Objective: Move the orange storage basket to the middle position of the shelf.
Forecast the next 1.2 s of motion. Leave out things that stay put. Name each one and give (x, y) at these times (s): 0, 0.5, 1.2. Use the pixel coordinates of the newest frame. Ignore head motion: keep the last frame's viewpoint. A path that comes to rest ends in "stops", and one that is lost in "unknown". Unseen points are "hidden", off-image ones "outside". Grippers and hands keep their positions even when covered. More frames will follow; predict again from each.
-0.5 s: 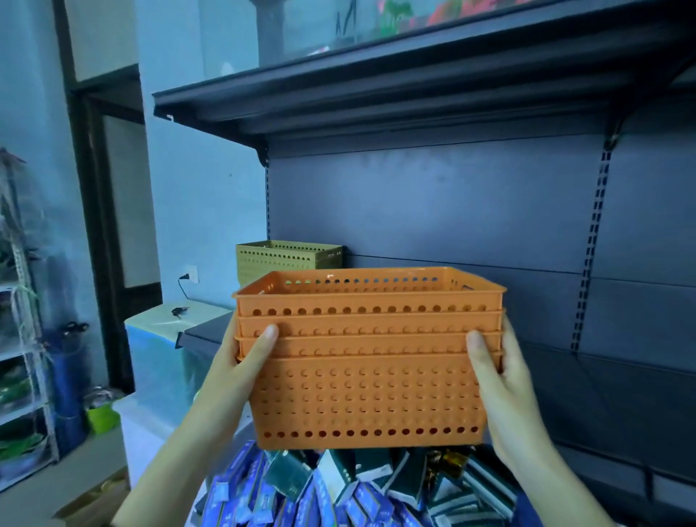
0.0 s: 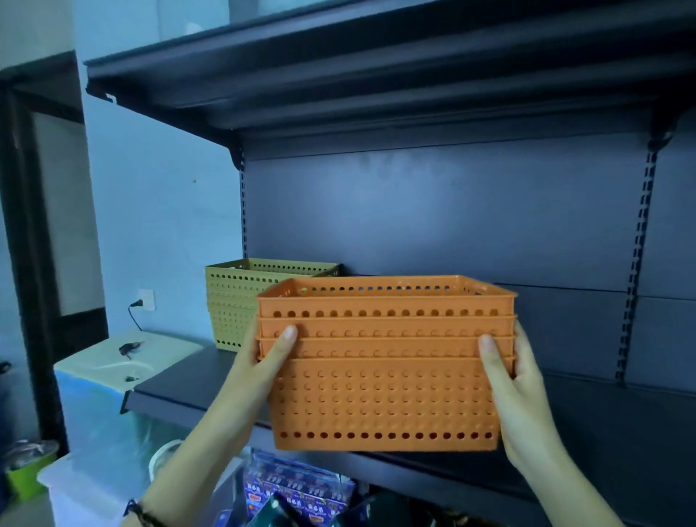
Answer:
stack of orange perforated baskets: (415, 381) (379, 337) (379, 322)

